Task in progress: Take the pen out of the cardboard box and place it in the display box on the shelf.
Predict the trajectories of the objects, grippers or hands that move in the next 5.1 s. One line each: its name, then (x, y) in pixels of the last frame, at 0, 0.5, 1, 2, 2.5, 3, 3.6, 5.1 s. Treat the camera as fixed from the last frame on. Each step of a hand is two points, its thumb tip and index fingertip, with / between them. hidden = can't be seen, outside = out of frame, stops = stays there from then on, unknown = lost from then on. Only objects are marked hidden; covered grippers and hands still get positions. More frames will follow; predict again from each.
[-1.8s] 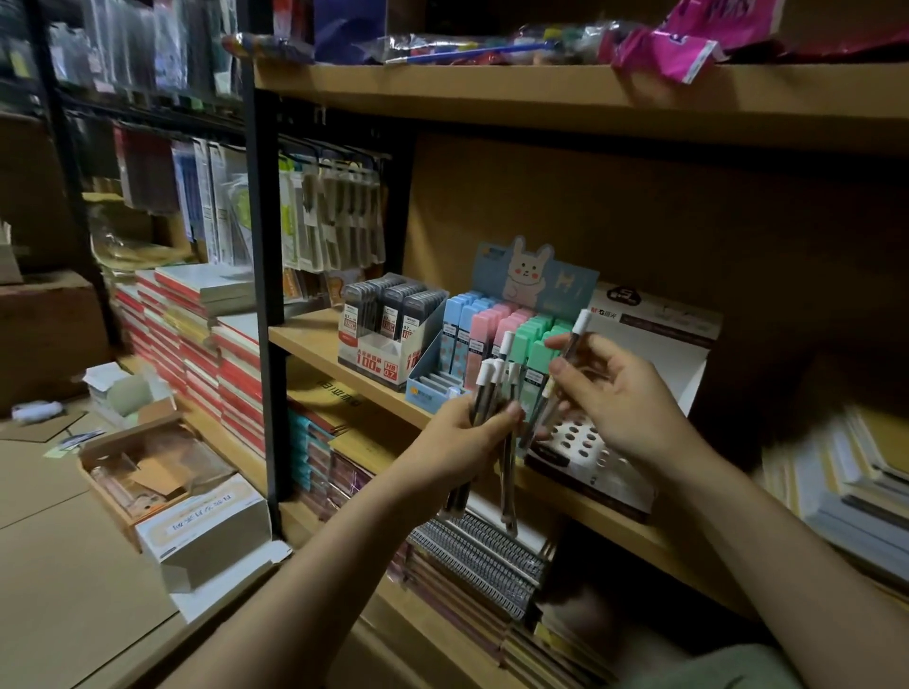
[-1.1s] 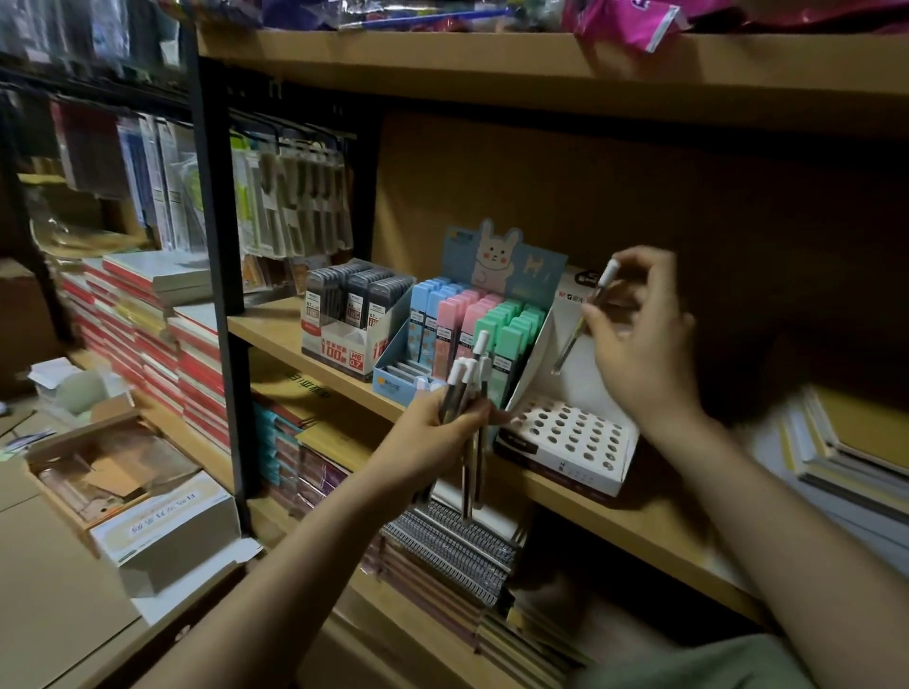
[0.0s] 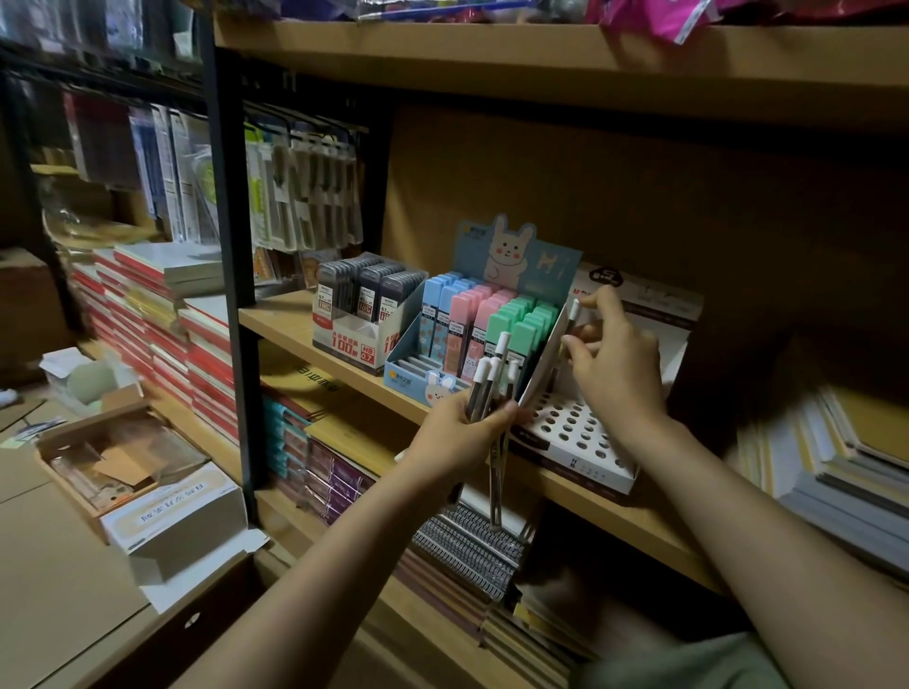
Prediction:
bunch of white-capped pens: (487, 418) (482, 424) (451, 432) (474, 427) (473, 431) (480, 426) (452, 424) (464, 427)
white-capped pen: hidden (526, 432) (611, 336) (574, 344) (563, 350) hidden hidden hidden
white-capped pen: hidden hidden hidden (503, 382) (505, 385) (513, 385) (584, 346) (568, 347)
left hand: (516, 405)/(524, 420) (529, 399)/(546, 417) (496, 394)/(503, 417) (504, 406)/(512, 425) (505, 411)/(516, 428) (514, 402)/(524, 414) (488, 391)/(488, 410) (490, 399)/(511, 422)
right hand: (566, 339)/(573, 304) (523, 374)/(526, 336) (629, 311)/(649, 285) (581, 311)/(594, 293) (564, 322)/(577, 311) (525, 351)/(542, 306) (596, 315)/(620, 272) (575, 321)/(591, 283)

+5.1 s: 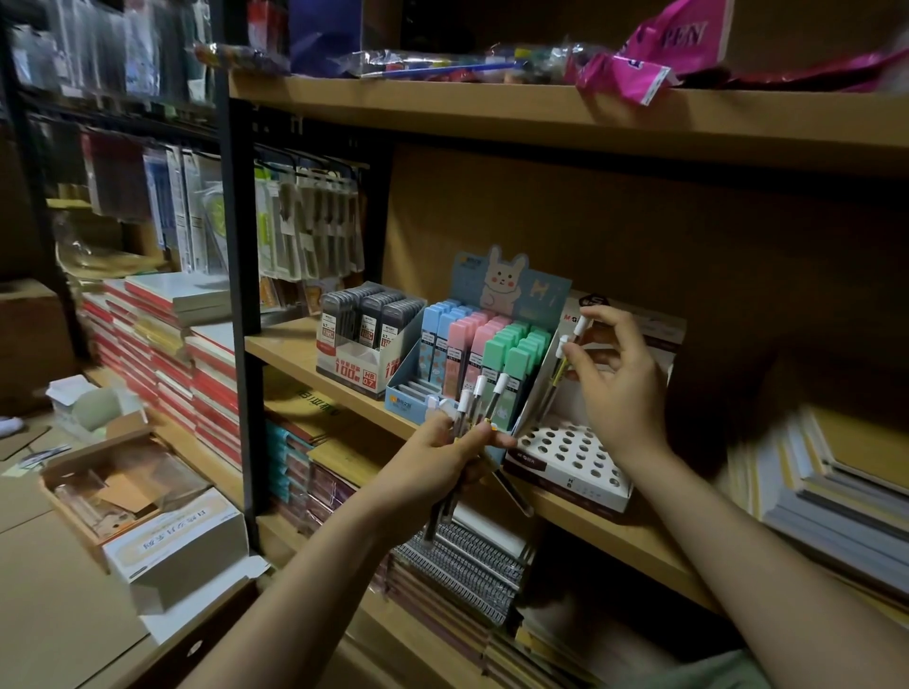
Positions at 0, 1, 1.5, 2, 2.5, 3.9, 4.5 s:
bunch of white-capped pens: (462, 449) (468, 446) (452, 448) (458, 448) (461, 444) (440, 436) (460, 436)
white-capped pen: hidden (494, 417) (573, 365) (561, 377) (549, 378) hidden hidden
white-capped pen: hidden hidden hidden hidden (478, 451) (494, 424) (552, 389)
white-capped pen: hidden hidden hidden hidden hidden (444, 417) (467, 415)
left hand: (486, 422)/(507, 444) (502, 411)/(511, 426) (475, 405)/(488, 419) (486, 426)/(500, 432) (489, 435)/(493, 440) (507, 433)/(493, 414) (482, 418)/(500, 395)
right hand: (566, 346)/(579, 311) (505, 377)/(511, 348) (585, 339)/(600, 305) (573, 347)/(580, 321) (550, 348)/(560, 325) (502, 397)/(513, 358) (562, 363)/(574, 333)

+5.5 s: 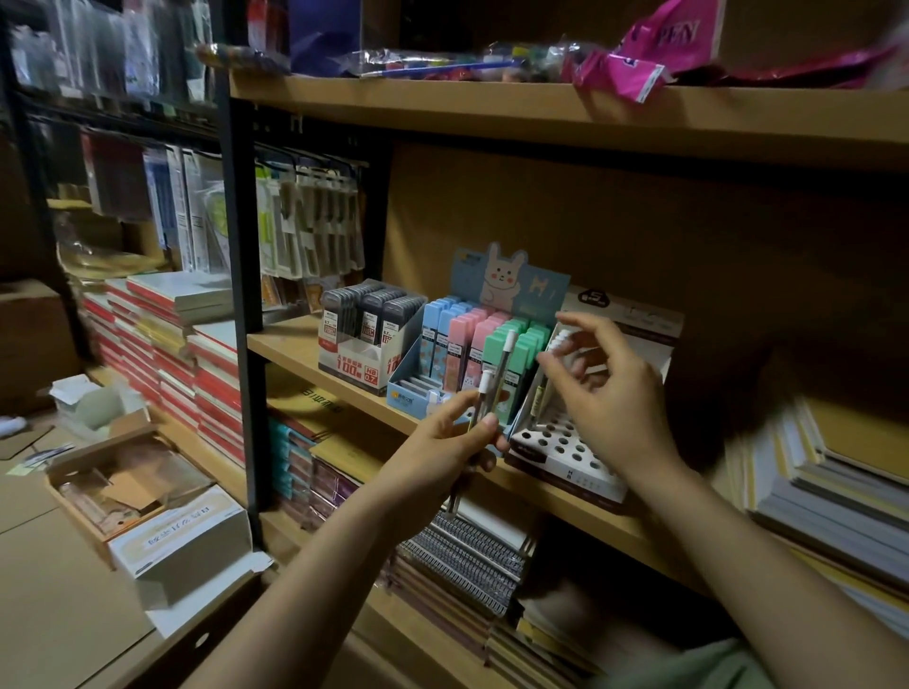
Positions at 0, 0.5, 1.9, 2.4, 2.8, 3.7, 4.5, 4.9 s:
white-capped pen: (494, 393) (520, 402) (536, 391) stops
white-capped pen: hidden (494, 447) (479, 406) (486, 405) (525, 397) (582, 359) (575, 365) (573, 373)
left hand: (499, 417)/(505, 393) (518, 418)/(546, 406) (485, 422)/(502, 405) (488, 423)/(506, 408) (516, 422)/(547, 420) (548, 495)/(553, 431) (545, 515)/(550, 432) (527, 515)/(537, 443)
right hand: (544, 356)/(555, 316) (525, 373)/(539, 333) (531, 375)/(544, 340) (537, 377)/(543, 345) (547, 368)/(562, 320) (586, 350)/(600, 315) (582, 360)/(579, 321) (563, 401)/(585, 349)

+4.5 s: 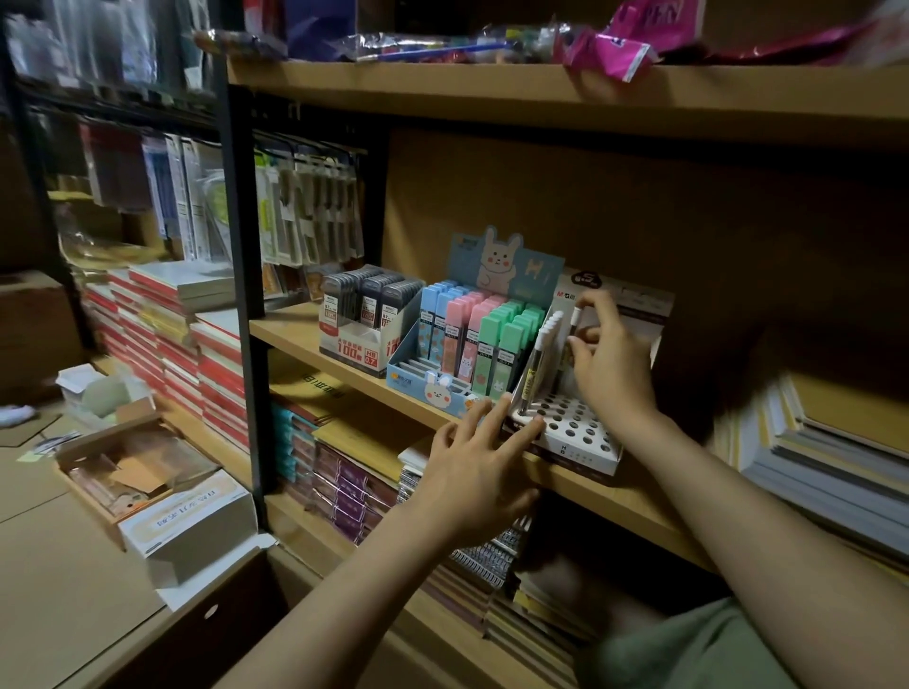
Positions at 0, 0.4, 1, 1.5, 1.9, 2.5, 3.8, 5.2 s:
bunch of white-capped pens: hidden hidden outside outside outside (316, 591) (471, 423) (471, 414)
white-capped pen: hidden hidden hidden hidden outside (392, 553) (593, 337) hidden
white-capped pen: hidden hidden hidden hidden hidden (375, 555) (512, 422) (513, 418)
left hand: (538, 487)/(544, 409) (521, 487)/(530, 419) outside outside outside (335, 543)/(349, 546) (515, 395)/(517, 413) (519, 401)/(518, 413)
right hand: (575, 341)/(572, 302) (556, 379)/(578, 329) outside outside outside (374, 566)/(372, 558) (575, 340)/(577, 333) (551, 337)/(559, 305)

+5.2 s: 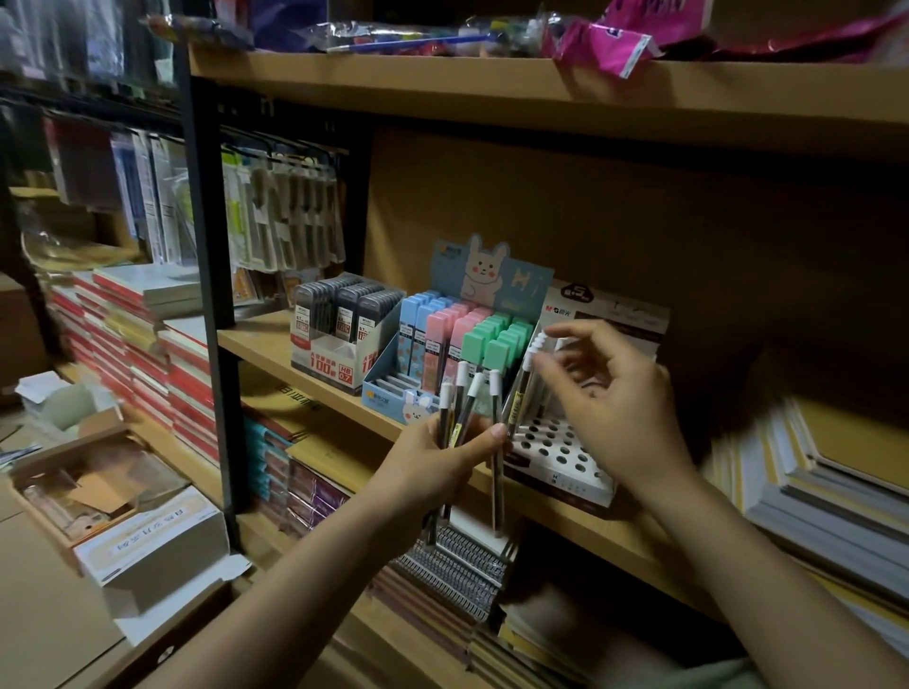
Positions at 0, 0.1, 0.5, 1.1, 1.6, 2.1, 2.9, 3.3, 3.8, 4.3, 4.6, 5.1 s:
bunch of white-capped pens: (450, 443) (458, 442) (453, 439) (430, 459) (434, 449) (446, 447) (479, 451) (427, 450) (439, 434) (437, 439) (433, 438) (465, 438)
white-capped pen: (497, 449) (505, 448) (505, 419) (589, 367) (568, 374) (553, 375) hidden hidden hidden hidden hidden hidden
white-capped pen: hidden hidden hidden hidden hidden hidden (511, 404) (586, 377) (572, 372) (559, 376) (547, 381) (550, 382)
white-capped pen: hidden hidden hidden hidden hidden hidden hidden hidden hidden (451, 392) (446, 394) (489, 392)
left hand: (503, 430)/(502, 442) (513, 433)/(508, 441) (504, 439)/(510, 441) (447, 407)/(475, 431) (453, 409)/(465, 415) (473, 422)/(487, 419) (506, 431)/(531, 406) (451, 423)/(467, 410) (459, 435)/(468, 379) (460, 431)/(463, 388) (446, 428)/(465, 422) (481, 434)/(499, 416)
right hand: (539, 360)/(548, 323) (506, 393)/(518, 351) (527, 380)/(528, 347) (607, 341)/(614, 300) (583, 354)/(578, 319) (559, 353)/(568, 322) (514, 376)/(524, 328) (589, 344)/(615, 310) (576, 348)/(601, 309) (562, 353)/(582, 322) (549, 364)/(559, 330) (553, 347)/(566, 309)

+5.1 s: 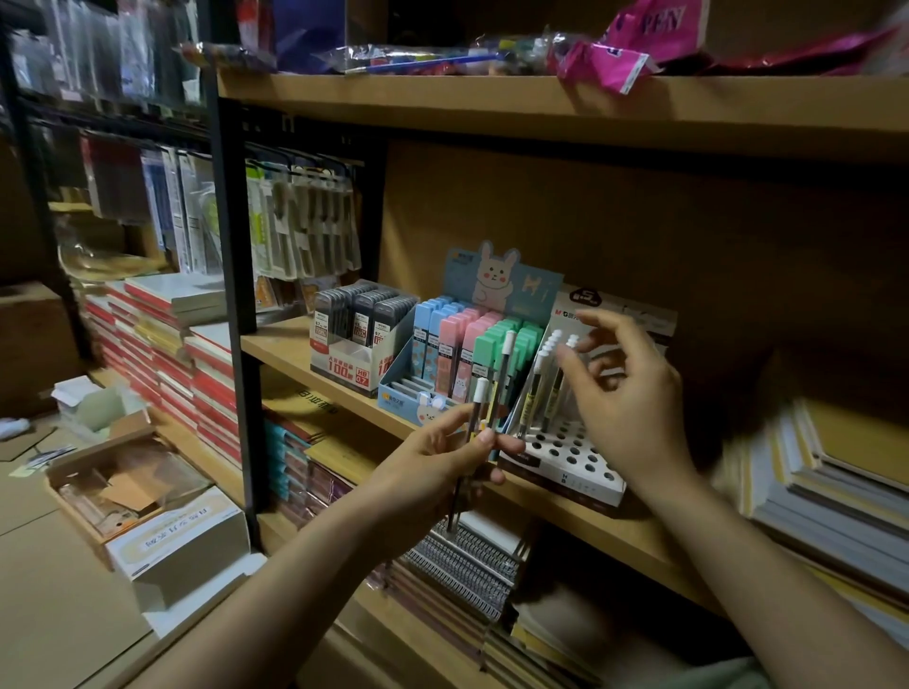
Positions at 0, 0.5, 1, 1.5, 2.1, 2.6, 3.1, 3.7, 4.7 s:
white-capped pen: (498, 393) (567, 374) (563, 381) (559, 385) (554, 389) hidden hidden hidden hidden
white-capped pen: hidden (456, 430) (458, 440) (467, 425) (481, 420) (544, 397) (561, 394) (551, 401) hidden
left hand: (492, 433)/(509, 417) (478, 412)/(499, 395) (468, 435)/(459, 399) (471, 422)/(479, 404) (483, 422)/(501, 427) (523, 446)/(515, 415) (535, 516)/(549, 445) (530, 517)/(549, 445) outside
right hand: (561, 350)/(573, 313) (582, 343)/(597, 301) (568, 360)/(585, 326) (565, 363)/(579, 333) (573, 353)/(585, 328) (557, 366)/(572, 344) (576, 361)/(589, 344) (558, 364)/(568, 352) outside

